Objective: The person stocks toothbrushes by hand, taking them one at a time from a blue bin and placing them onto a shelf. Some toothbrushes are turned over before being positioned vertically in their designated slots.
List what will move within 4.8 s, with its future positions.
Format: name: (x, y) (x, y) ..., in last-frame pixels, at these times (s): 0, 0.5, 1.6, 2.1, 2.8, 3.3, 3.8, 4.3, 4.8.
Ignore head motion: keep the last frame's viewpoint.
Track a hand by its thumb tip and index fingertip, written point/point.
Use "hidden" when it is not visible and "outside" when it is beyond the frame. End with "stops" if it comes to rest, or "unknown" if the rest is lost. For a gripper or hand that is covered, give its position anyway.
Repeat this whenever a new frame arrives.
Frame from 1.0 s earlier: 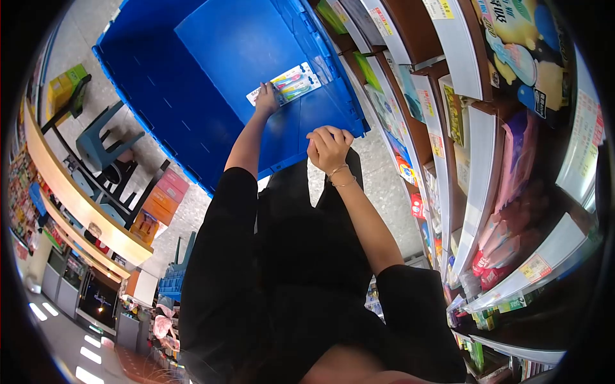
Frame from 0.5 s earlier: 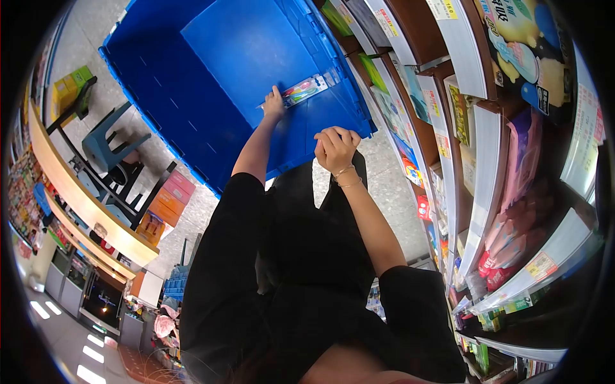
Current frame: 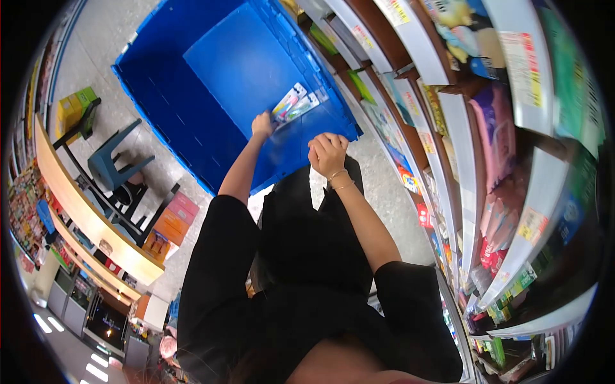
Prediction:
pink and blue toothbrush pack: (286, 104) (322, 115) hidden hidden hidden hidden hidden hidden hidden
left hand: (278, 123)/(269, 114) (309, 164)/(294, 143) unknown
right hand: (311, 146)/(313, 146) (322, 152)/(327, 128) unknown

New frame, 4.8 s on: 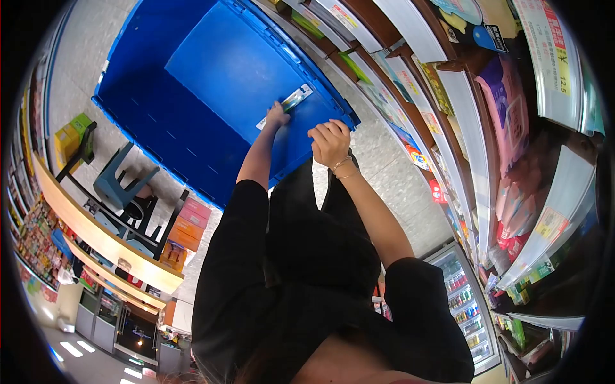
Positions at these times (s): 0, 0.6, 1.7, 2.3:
green and yellow toothbrush pack: (286, 106) (292, 106) (501, 343) hidden
left hand: (287, 116)/(279, 104) (284, 118)/(279, 115) (434, 341)/(454, 369) unknown
right hand: (314, 137)/(313, 135) (313, 138)/(313, 135) (479, 353)/(493, 346) unknown

